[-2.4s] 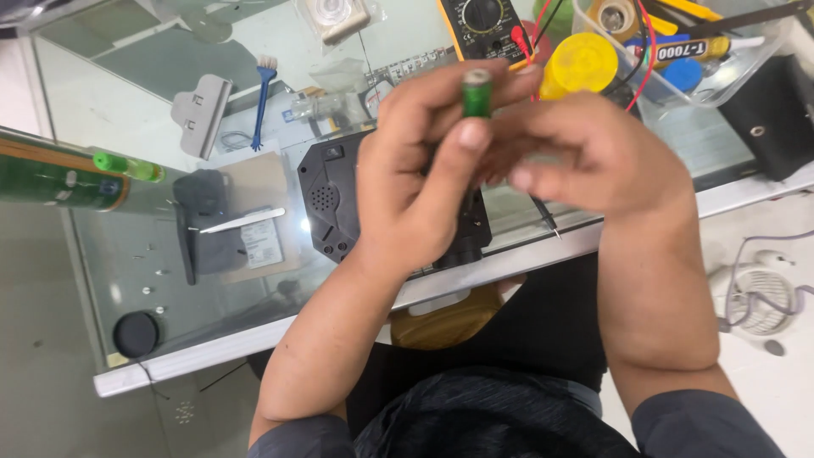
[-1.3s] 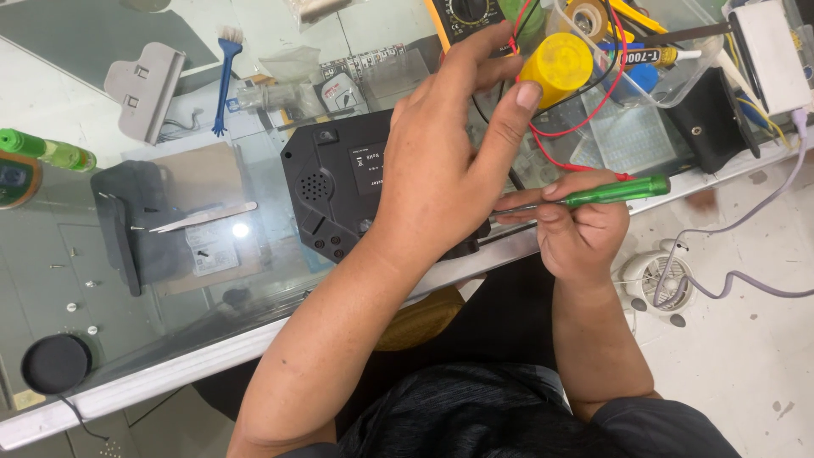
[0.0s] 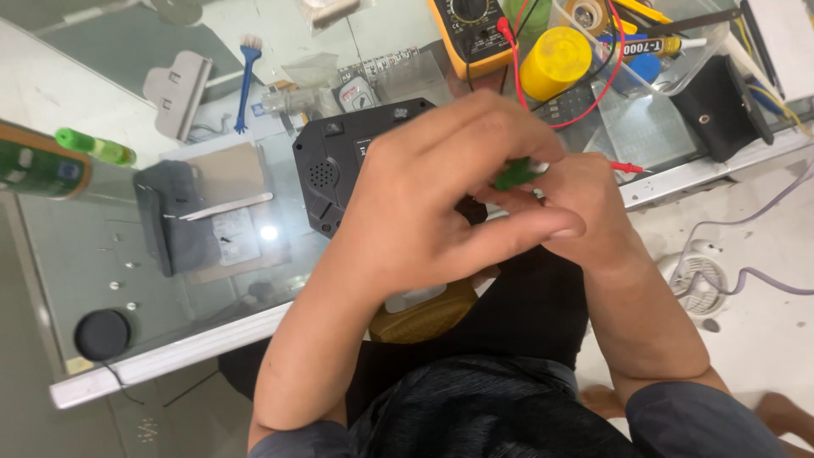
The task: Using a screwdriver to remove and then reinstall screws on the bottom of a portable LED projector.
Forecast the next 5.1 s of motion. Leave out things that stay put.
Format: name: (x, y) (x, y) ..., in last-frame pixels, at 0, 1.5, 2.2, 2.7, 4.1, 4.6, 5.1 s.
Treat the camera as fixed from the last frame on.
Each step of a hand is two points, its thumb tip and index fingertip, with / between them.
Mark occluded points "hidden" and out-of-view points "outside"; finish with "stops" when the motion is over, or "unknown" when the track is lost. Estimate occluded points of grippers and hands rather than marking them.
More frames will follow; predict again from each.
green-handled screwdriver: (511, 176) (508, 181) (505, 165) (518, 155) hidden hidden (472, 67)
left hand: (576, 218)/(550, 161) (484, 165)/(557, 154) (564, 164)/(521, 151) (570, 159)/(546, 134) (494, 175)/(571, 142) (102, 230)/(100, 208) (161, 228)/(166, 223)
right hand: (494, 190)/(517, 198) (490, 194)/(495, 185) (486, 177)/(508, 180) (486, 189)/(481, 172) (505, 187)/(504, 173) unknown

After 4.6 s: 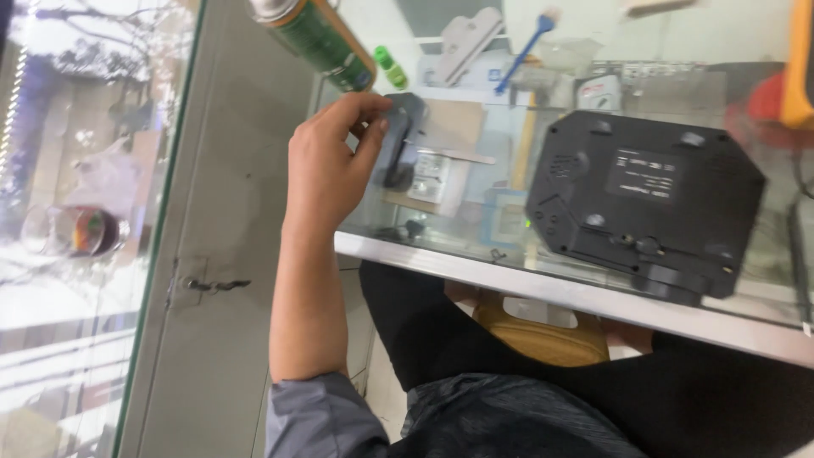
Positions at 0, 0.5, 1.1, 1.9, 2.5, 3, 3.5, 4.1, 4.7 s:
green-handled screwdriver: hidden (797, 105) (784, 110) (764, 166) (783, 145) (799, 167) outside (813, 174) outside
black LED projector: (645, 201) (645, 201) (645, 201) (647, 177) (656, 133) (654, 131) (653, 134) stops
left hand: (378, 124)/(387, 106) (398, 140)/(404, 138) (482, 113)/(489, 107) (527, 121)/(521, 139) (521, 93)/(523, 102) (514, 108)/(519, 111) (511, 119)/(519, 115) (505, 114)/(507, 116) (504, 96)/(504, 101)

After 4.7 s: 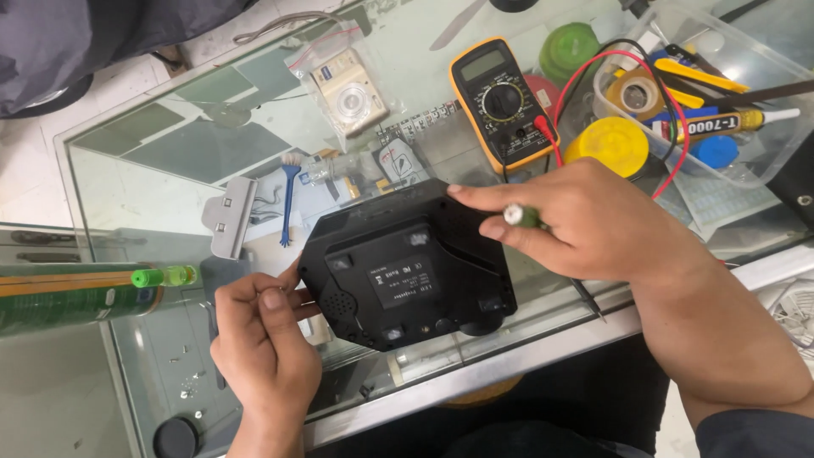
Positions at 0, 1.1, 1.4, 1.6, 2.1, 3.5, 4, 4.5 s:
green-handled screwdriver: (529, 219) (523, 205) (500, 202) (524, 176) (520, 160) (508, 202) (503, 196) hidden
black LED projector: (407, 267) (405, 287) stops
left hand: (269, 292)/(277, 288) (283, 281)/(286, 280) (295, 280)/(301, 280) (322, 266)/(330, 259) (460, 226)/(475, 223) (531, 230)/(535, 204) (494, 219)/(512, 208) (486, 223)/(487, 220)
right hand: (501, 226)/(459, 195) (496, 219)/(460, 213) (475, 222)/(472, 239) (487, 198)/(480, 229) (496, 176)/(507, 216) (473, 210)/(482, 234) (461, 207)/(476, 237) (457, 247)/(453, 227)

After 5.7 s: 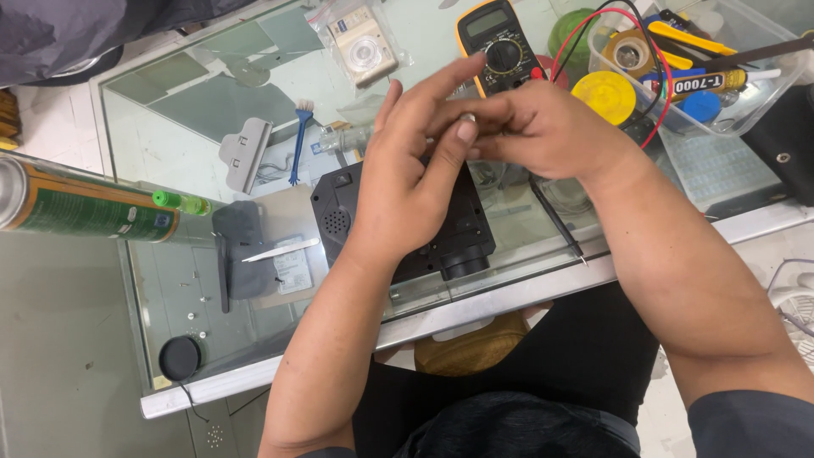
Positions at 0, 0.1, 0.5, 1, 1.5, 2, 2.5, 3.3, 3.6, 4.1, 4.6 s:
green-handled screwdriver: (466, 123) (458, 125) hidden hidden hidden (455, 126) (461, 131) (464, 121) (470, 124) (485, 70) (469, 107)
left hand: (467, 123)/(481, 78) (465, 120)/(466, 81) (464, 120)/(486, 104) (472, 121)/(486, 113) (468, 120)/(474, 111) (478, 122)/(465, 120) (483, 127)/(450, 110) (469, 125)/(478, 102) (476, 129)/(477, 117) (200, 235)/(178, 182) (348, 407)/(362, 397)
right hand: (462, 150)/(442, 136) (458, 146)/(471, 143) (460, 159)/(441, 134) (453, 157)/(450, 135) (447, 156)/(467, 130) (445, 152)/(460, 139) (461, 147)/(487, 144) (463, 145)/(436, 123) (453, 149)/(437, 124) (495, 86)/(490, 74) (473, 115)/(487, 104)

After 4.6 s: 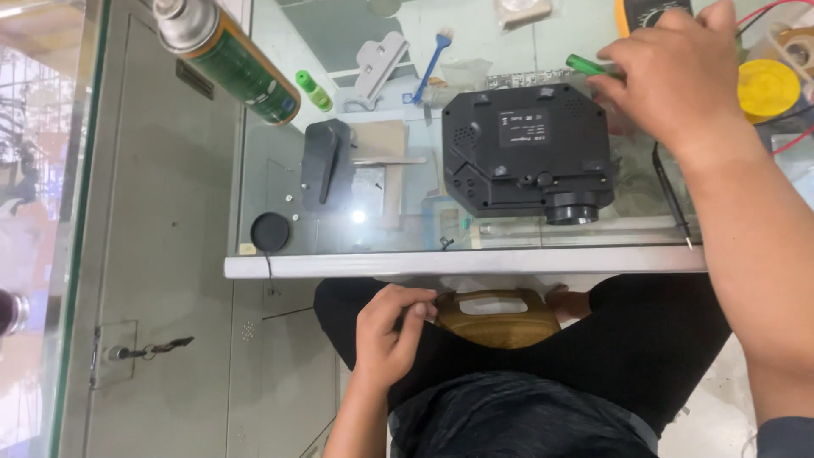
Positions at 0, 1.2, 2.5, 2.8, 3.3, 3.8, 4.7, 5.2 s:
green-handled screwdriver: (595, 70) (597, 82) (588, 73) (588, 74) (584, 78) (587, 74) (588, 74) (587, 85)
round black lens cap with cord: (270, 232) (283, 230) (291, 179) stops
metal tweezers: (388, 160) (388, 160) (388, 160) (384, 149) (376, 132) (333, 127) (327, 146) (324, 155)
left hand: (419, 301)/(432, 297) (295, 238)/(285, 234) (385, 173)/(388, 178) (378, 151)/(392, 122) (367, 163)/(376, 163) (336, 157)/(342, 156) (418, 64)/(445, 67) (278, 137)/(280, 141)
right hand: (597, 79)/(615, 71) (605, 62)/(604, 24) (596, 76)/(597, 39) (592, 85)/(593, 50) (592, 85)/(592, 58) (593, 85)/(589, 63) (602, 75)/(594, 60) (599, 78)/(591, 48)

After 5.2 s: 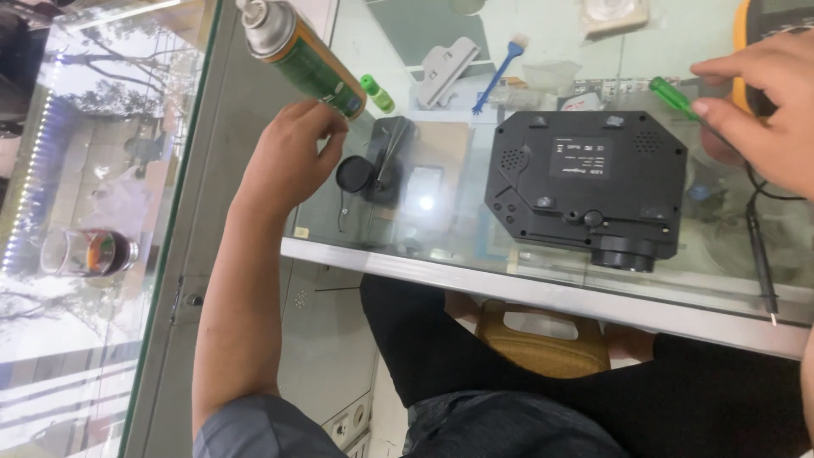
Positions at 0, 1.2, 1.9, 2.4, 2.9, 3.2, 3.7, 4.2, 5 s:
black LED projector: (586, 183) (583, 181) (653, 219) (652, 221) (612, 204) (566, 184) (538, 173) (533, 173) (539, 127)
left hand: (336, 135)/(338, 139) (511, 234)/(484, 178) (520, 240)/(539, 220) (543, 111)/(568, 112) (303, 222)/(308, 215) (325, 204)/(322, 198) (460, 238)/(436, 169) (484, 239)/(469, 120) (486, 159)/(469, 96)
right hand: (700, 100)/(698, 62) (612, 288)/(672, 178) (679, 303)/(727, 232) (678, 302)/(729, 227) (630, 270)/(675, 211) (578, 250)/(619, 186) (572, 277)/(629, 170) (607, 250)/(626, 146) (603, 172)/(627, 91)

